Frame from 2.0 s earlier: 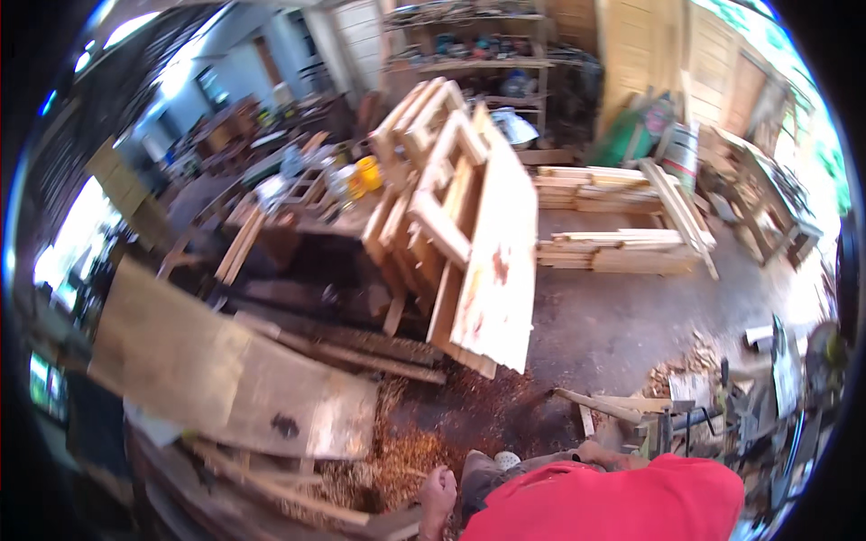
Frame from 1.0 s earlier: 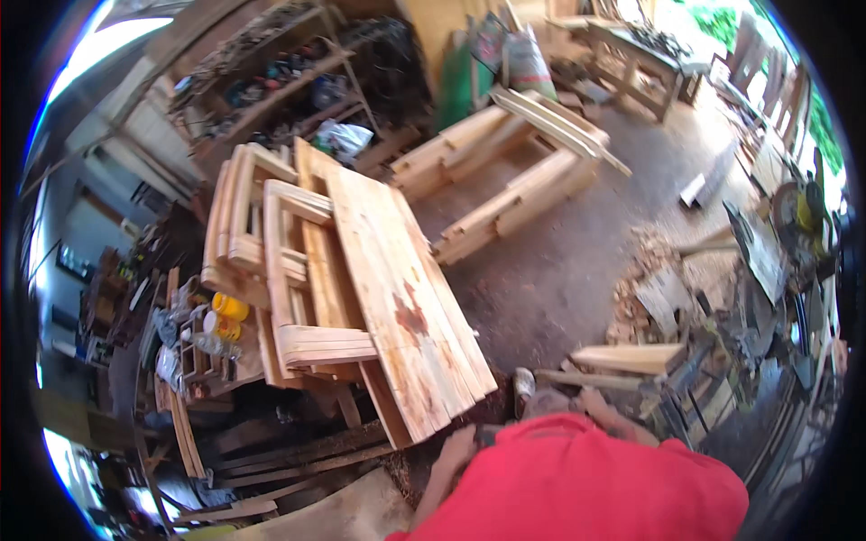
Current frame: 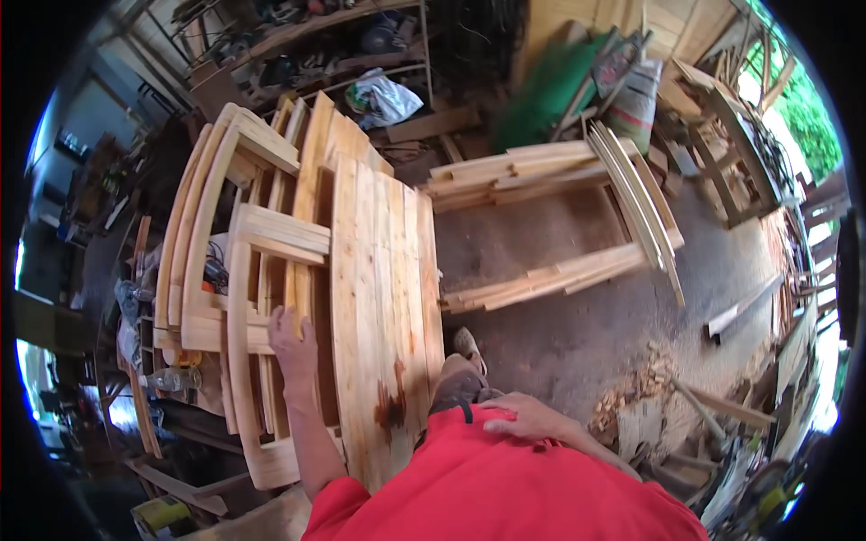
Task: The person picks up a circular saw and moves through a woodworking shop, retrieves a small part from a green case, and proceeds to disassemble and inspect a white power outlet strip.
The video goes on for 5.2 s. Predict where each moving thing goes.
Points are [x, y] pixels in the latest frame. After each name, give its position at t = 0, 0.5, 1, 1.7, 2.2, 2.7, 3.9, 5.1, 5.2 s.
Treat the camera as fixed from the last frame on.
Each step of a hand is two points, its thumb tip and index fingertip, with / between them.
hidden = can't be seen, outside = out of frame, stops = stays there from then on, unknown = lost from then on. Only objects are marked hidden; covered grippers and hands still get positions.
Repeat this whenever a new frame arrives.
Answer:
teal circular saw: hidden hidden hidden hidden hidden outside hidden hidden [264, 12]
left hand: [304, 321]/[292, 309] [258, 261]/[236, 272] [231, 277]/[233, 296] [223, 262]/[226, 279] [226, 139]/[224, 151] [224, 144]/[234, 156] [220, 161]/[238, 160] [219, 161]/[233, 164] [219, 162]/[231, 166]
right hand: [491, 423]/[489, 411] [505, 286]/[510, 263] [486, 192]/[487, 192] [554, 207]/[558, 215] [560, 158]/[563, 160] [394, 34]/[397, 36] [299, 34]/[301, 34] [255, 11]/[257, 12] [252, 9]/[254, 10]

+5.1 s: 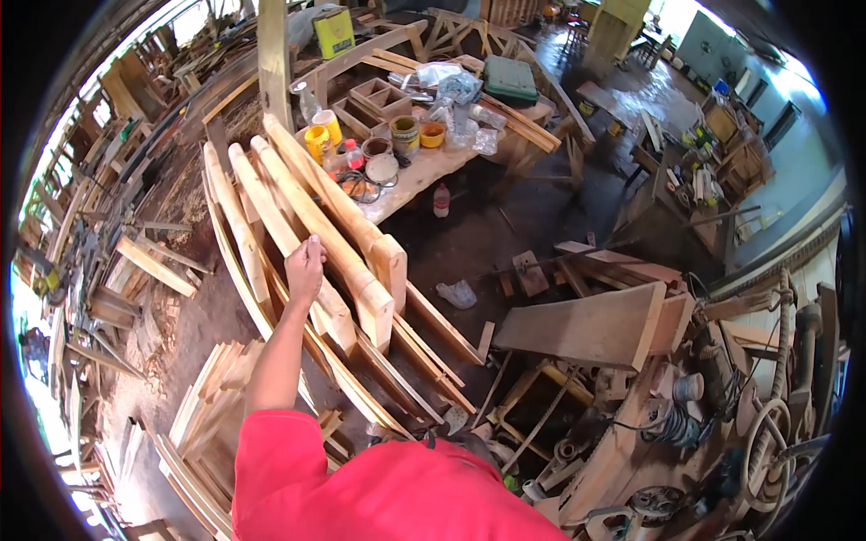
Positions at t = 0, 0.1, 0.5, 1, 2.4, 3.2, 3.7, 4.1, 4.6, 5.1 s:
teal circular saw: hidden [718, 472] [665, 469] [562, 534] [284, 471] [214, 448] [223, 405] [201, 363] [217, 377] [182, 282]
left hand: [315, 237]/[323, 255] [317, 236]/[325, 252] [318, 233]/[325, 251] [306, 243]/[324, 255] [292, 525]/[299, 524] [297, 506]/[304, 506] [216, 513]/[218, 515] [168, 452]/[174, 456] [170, 392]/[171, 399] [155, 268]/[161, 272]
right hand: [717, 468]/[711, 471] [722, 466]/[716, 470] [691, 492]/[683, 500] outside [269, 502]/[276, 482] [201, 470]/[207, 457] [178, 406]/[189, 399] [160, 369]/[170, 359] [168, 354]/[173, 354] [140, 279]/[146, 273]

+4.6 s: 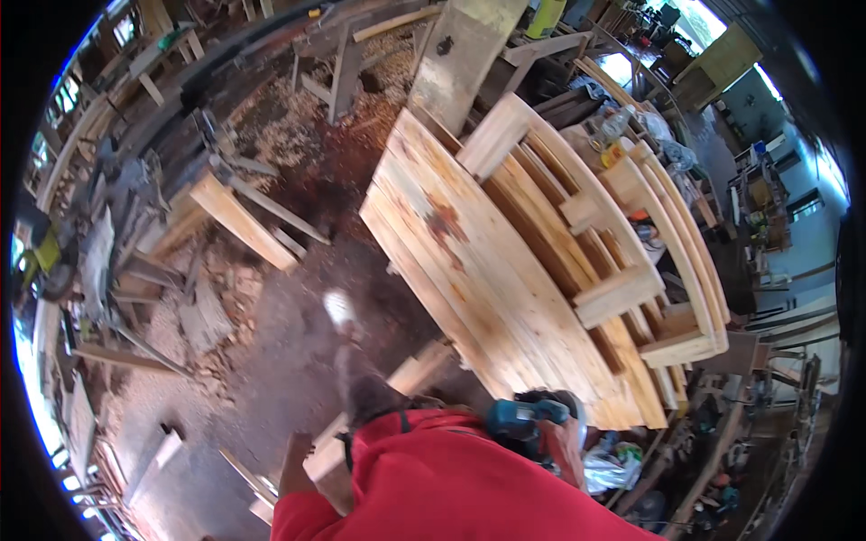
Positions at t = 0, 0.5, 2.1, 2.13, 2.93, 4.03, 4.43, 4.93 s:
teal circular saw: [534, 419] [450, 273] [298, 22] [294, 21] [229, 17] [225, 19] [219, 25] [224, 46]
left hand: [314, 426]/[315, 434] [303, 238]/[307, 245] [248, 74]/[245, 77] [247, 70]/[244, 74] [188, 83]/[185, 88] [183, 92]/[188, 100] [144, 122]/[145, 128] [152, 98]/[152, 102]
right hand: [544, 423]/[541, 418] [439, 300]/[453, 290] [301, 22]/[306, 21] [297, 22]/[302, 21] [228, 15]/[234, 16] [217, 25]/[227, 22] [214, 31]/[220, 27] [207, 62]/[209, 62]

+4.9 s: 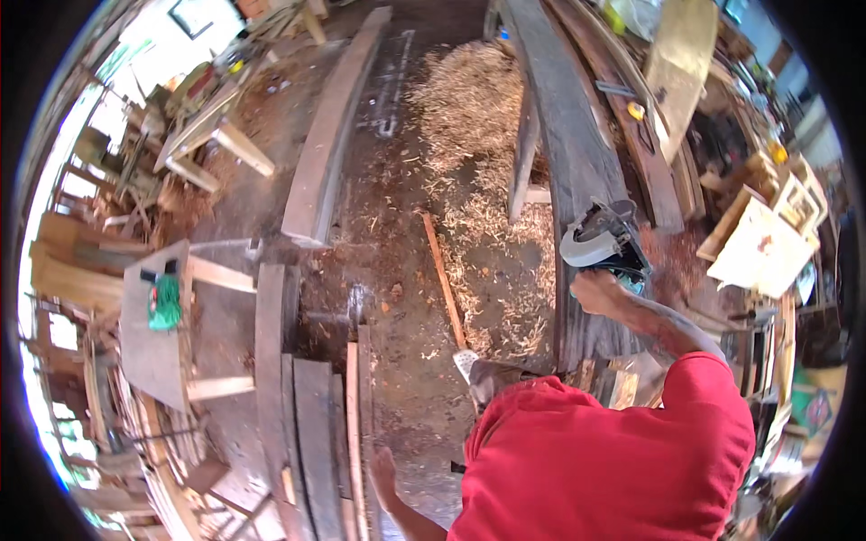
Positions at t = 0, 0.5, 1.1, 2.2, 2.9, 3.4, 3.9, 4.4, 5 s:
teal circular saw: [606, 249] [607, 241] [597, 173] hidden hidden hidden hidden hidden hidden
left hand: [383, 450]/[381, 449] [382, 396]/[383, 399] [338, 221]/[339, 226] [377, 163]/[377, 172] [348, 32]/[348, 36] [338, 74]/[340, 79] [326, 22]/[326, 25] [325, 18]/[324, 20] [294, 17]/[283, 19]
right hand: [584, 300]/[584, 295] [587, 294]/[590, 284] [617, 174]/[621, 181] [575, 119]/[582, 121] [455, 57]/[459, 58] [407, 11]/[412, 14] [416, 18]/[418, 21] outside outside

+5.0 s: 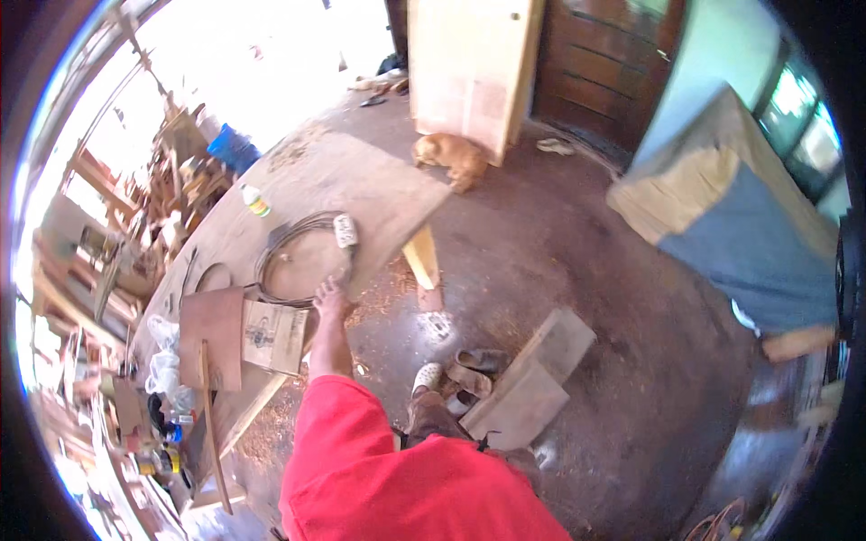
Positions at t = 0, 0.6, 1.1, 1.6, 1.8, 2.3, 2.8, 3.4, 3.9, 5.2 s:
extension cord with white outlet strip: [344, 231] [325, 177] [670, 422] [687, 503] [766, 504] outside outside outside hidden hidden
left hand: [358, 305]/[333, 279] [289, 147]/[266, 116] [612, 476]/[637, 455] [713, 436]/[711, 429] [747, 461]/[746, 457] [712, 500]/[710, 502] [660, 505]/[655, 505] outside outside unknown
right hand: [571, 510]/[572, 515] [628, 368]/[636, 358] [703, 457]/[692, 428] outside outside unknown

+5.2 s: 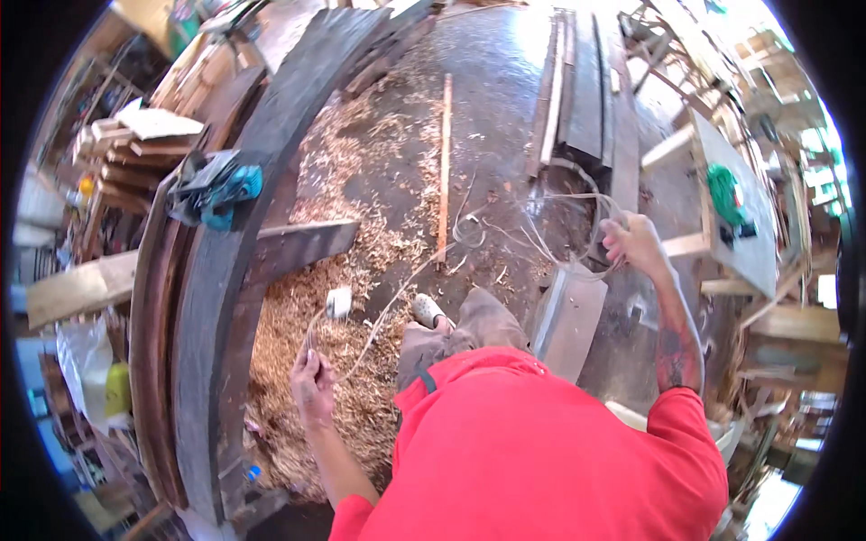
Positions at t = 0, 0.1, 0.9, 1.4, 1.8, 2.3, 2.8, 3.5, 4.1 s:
extension cord with white outlet strip: [338, 303] [327, 280] [260, 412] [179, 366] [187, 363] [174, 373] [174, 373] [174, 373] hidden
left hand: [311, 354]/[310, 336] [303, 364]/[304, 346] [377, 412]/[358, 390] [366, 449]/[359, 448] [434, 466]/[441, 462] [387, 533]/[390, 529] [423, 525]/[425, 520] [396, 514]/[401, 506] [485, 498]/[487, 495]
right hand: [607, 221]/[609, 230] [574, 205]/[577, 215] [288, 394]/[290, 392] [192, 353]/[188, 343] [203, 350]/[195, 334] [242, 431]/[227, 423] [280, 513]/[279, 510] outside outside

